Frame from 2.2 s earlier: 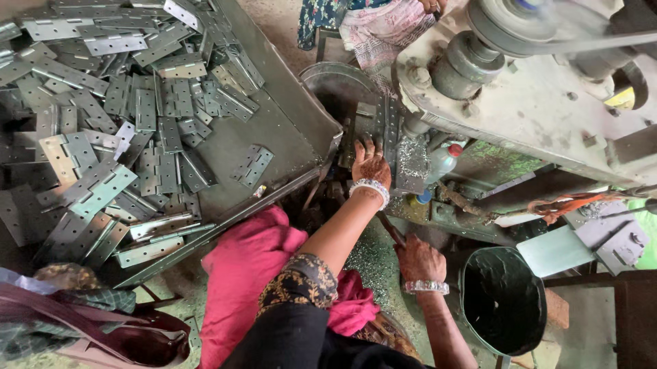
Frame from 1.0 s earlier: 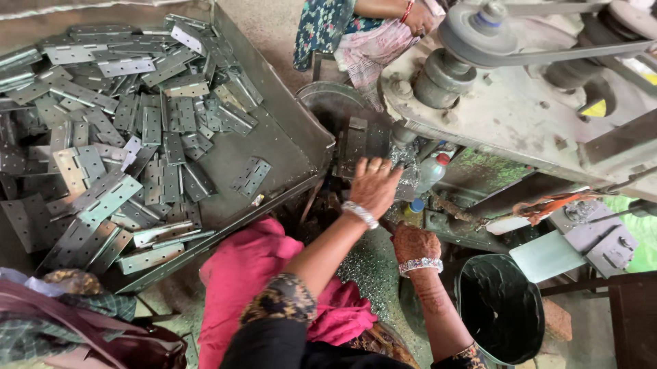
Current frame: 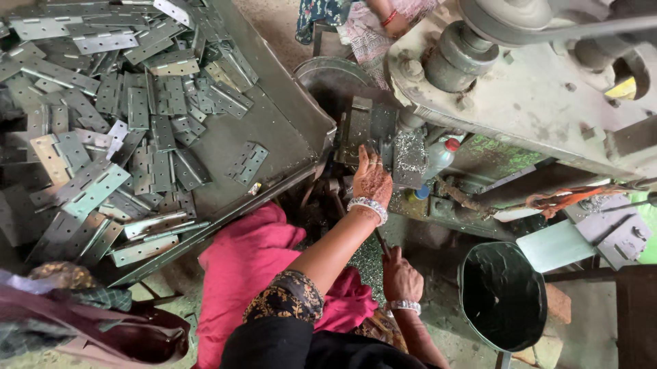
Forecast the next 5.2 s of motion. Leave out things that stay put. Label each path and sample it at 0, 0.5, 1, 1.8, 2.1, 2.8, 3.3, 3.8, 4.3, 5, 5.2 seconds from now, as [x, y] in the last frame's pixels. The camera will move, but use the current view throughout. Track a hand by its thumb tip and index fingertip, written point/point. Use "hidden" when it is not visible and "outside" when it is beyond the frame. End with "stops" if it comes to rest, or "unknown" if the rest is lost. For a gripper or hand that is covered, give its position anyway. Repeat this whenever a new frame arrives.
metal lever handle: [385, 248] [384, 245] [389, 237] [398, 223] [396, 225] [397, 229] [393, 233] [386, 249] [386, 246] [390, 216] [391, 215]
steel hinge: [381, 156] [379, 140] [380, 130] [382, 124] [382, 124] [382, 124] [382, 124] [382, 124] hidden hidden hidden
steel hinge: [247, 163] [247, 163] [247, 163] [251, 159] [249, 157] [381, 167] [381, 158] [383, 145] [379, 133] [382, 164] [380, 156]
left hand: [379, 181]/[375, 172] [378, 171]/[380, 162] [376, 167]/[375, 153] [259, 151]/[250, 141] [261, 161]/[238, 142] [389, 184]/[387, 174] [385, 176]/[377, 169] [384, 167]/[378, 153] [382, 157]/[383, 140] [373, 181]/[375, 170] [393, 164]/[394, 157]
right hand: [384, 258]/[396, 258] [384, 252]/[397, 254] [386, 250]/[401, 250] [403, 238]/[415, 229] [403, 240]/[415, 230] [396, 237]/[408, 231] [393, 247]/[404, 245] [384, 254]/[398, 254] [381, 255]/[394, 258] [400, 231]/[411, 224] [398, 226]/[409, 223]

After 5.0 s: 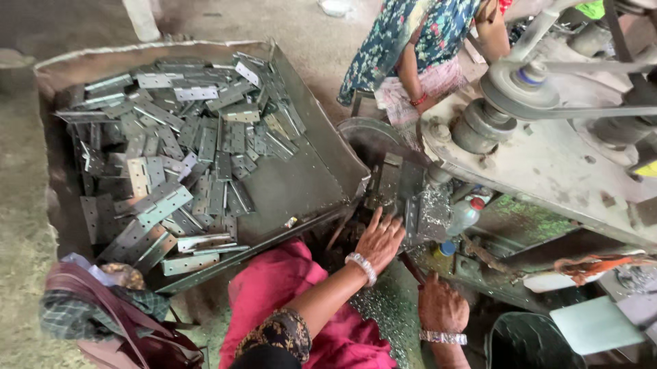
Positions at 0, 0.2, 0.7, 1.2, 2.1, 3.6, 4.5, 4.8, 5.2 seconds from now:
metal lever handle: [414, 270] [415, 269] [414, 275] [410, 295] [403, 300] [401, 303] [407, 294] [402, 307] [406, 309]
steel hinge: [410, 216] [408, 208] [401, 229] [405, 210] [401, 211] [403, 212] [407, 193] [409, 195] [412, 186]
left hand: [399, 233]/[402, 223] [419, 218]/[421, 212] [408, 244]/[400, 227] [411, 222]/[402, 204] [407, 229]/[399, 208] [401, 229]/[395, 216] [400, 221]/[398, 208] [400, 217]/[399, 204] [404, 209]/[405, 196]
right hand: [423, 287]/[435, 281] [421, 282]/[433, 280] [421, 285]/[431, 281] [415, 306]/[423, 305] [400, 302]/[410, 307] [397, 306]/[406, 310] [402, 305]/[414, 310] [395, 310]/[406, 315] [396, 313]/[410, 319]

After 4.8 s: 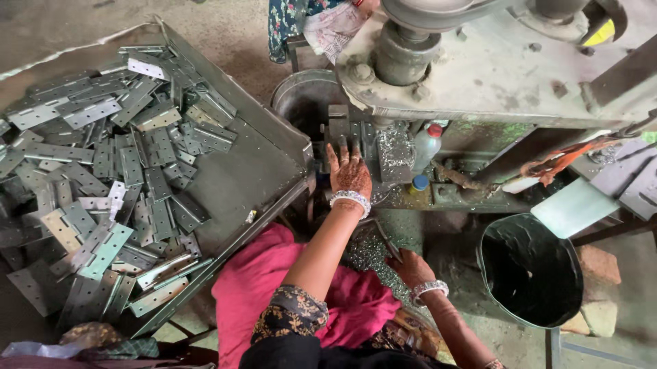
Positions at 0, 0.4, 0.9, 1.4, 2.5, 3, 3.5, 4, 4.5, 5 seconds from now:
metal lever handle: [393, 249] [397, 249] [397, 218] [421, 230] [390, 218] [387, 217] [387, 218] [388, 220] [392, 232] [394, 249]
steel hinge: hidden hidden hidden hidden hidden [226, 169] [309, 172] [361, 164] [361, 157] [362, 140]
left hand: [363, 166]/[359, 153] [364, 157]/[363, 142] [228, 162]/[220, 151] [251, 141]/[222, 121] [222, 169]/[217, 170] [219, 184]/[212, 181] [287, 175]/[297, 161] [373, 184]/[358, 163] [368, 171]/[360, 161] [366, 166]/[360, 152]
right hand: [386, 255]/[399, 255] [389, 257]/[403, 257] [410, 220]/[420, 218] [440, 237]/[447, 223] [394, 231]/[402, 218] [391, 230]/[400, 219] [395, 233]/[406, 217] [388, 239]/[398, 222] [389, 245]/[406, 245] [391, 253]/[402, 254]

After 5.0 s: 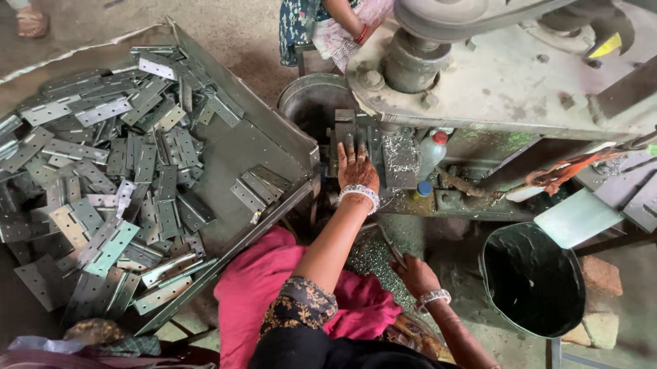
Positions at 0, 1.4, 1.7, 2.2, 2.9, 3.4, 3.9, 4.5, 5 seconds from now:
metal lever handle: [395, 253] [394, 223] [397, 226] [394, 231] [386, 251] [391, 240] [398, 244] [394, 221] [393, 221]
steel hinge: [366, 144] [367, 176] [369, 164] [368, 157] [363, 154] [363, 141] [367, 133] stops
steel hinge: [248, 196] [248, 196] [248, 196] [248, 196] [248, 196] [248, 196] [248, 196] [258, 186] [367, 167]
left hand: [370, 169]/[364, 155] [379, 192]/[366, 181] [378, 181]/[372, 173] [374, 177]/[369, 167] [360, 175]/[356, 163] [360, 166]/[360, 151] [358, 169]/[354, 160] [257, 184]/[246, 174] [365, 174]/[360, 154]
right hand: [392, 257]/[404, 258] [392, 233]/[406, 215] [393, 236]/[408, 228] [395, 248]/[406, 251] [383, 263]/[394, 264] [390, 251]/[402, 249] [396, 250]/[407, 236] [404, 211]/[414, 204] [400, 216]/[410, 213]

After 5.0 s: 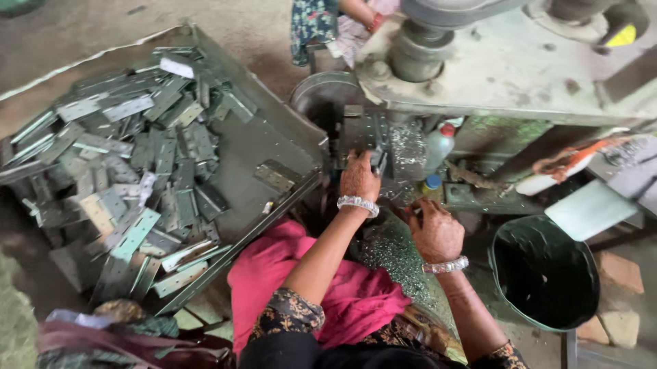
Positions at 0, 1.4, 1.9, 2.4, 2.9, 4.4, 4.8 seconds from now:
metal lever handle: [402, 214] [401, 241] [406, 252] [409, 224] [402, 220] [408, 239] [406, 244]
steel hinge: [377, 161] [377, 149] [375, 132] [372, 179] [374, 177] [379, 141] [376, 128]
left hand: [374, 169]/[370, 150] [376, 162]/[371, 148] [377, 160]/[374, 144] [377, 195]/[384, 187] [381, 190]/[372, 176] [380, 164]/[374, 154] [370, 166]/[364, 153]
right hand: [409, 210]/[420, 207] [404, 248]/[411, 250] [399, 256]/[410, 255] [413, 204]/[423, 200] [402, 221]/[414, 212] [405, 251]/[418, 251] [407, 254]/[417, 246]

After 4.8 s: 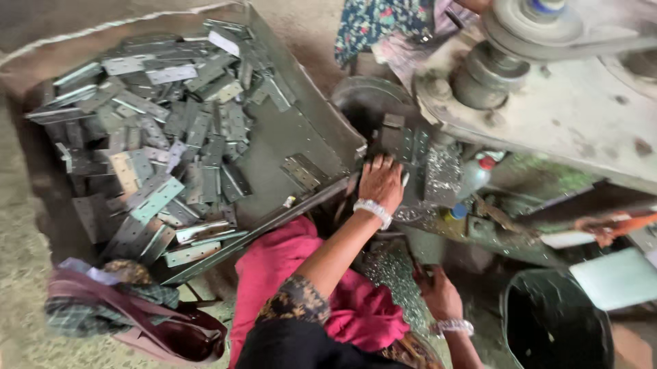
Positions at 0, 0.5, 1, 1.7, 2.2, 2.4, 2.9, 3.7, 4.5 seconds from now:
metal lever handle: [416, 264] [425, 241] [423, 241] [421, 246] [417, 258] [414, 268] [421, 257] [419, 257] [418, 237]
steel hinge: [300, 174] [301, 168] [332, 168] [407, 178] [408, 176] [407, 171] [411, 152] [408, 152] [404, 188]
left hand: [398, 179]/[394, 165] [316, 164]/[294, 155] [325, 171]/[332, 156] [412, 196]/[403, 180] [412, 193]/[404, 174] [406, 197]/[402, 179] [406, 184]/[405, 168] [408, 174]/[408, 157] [408, 200]/[403, 178]
right hand: [415, 275]/[426, 269] [436, 235]/[444, 231] [437, 244]/[441, 234] [417, 253]/[433, 244] [415, 268]/[424, 274] [407, 273]/[417, 275] [414, 268]/[427, 271] [415, 267]/[427, 261] [425, 241]/[438, 231]

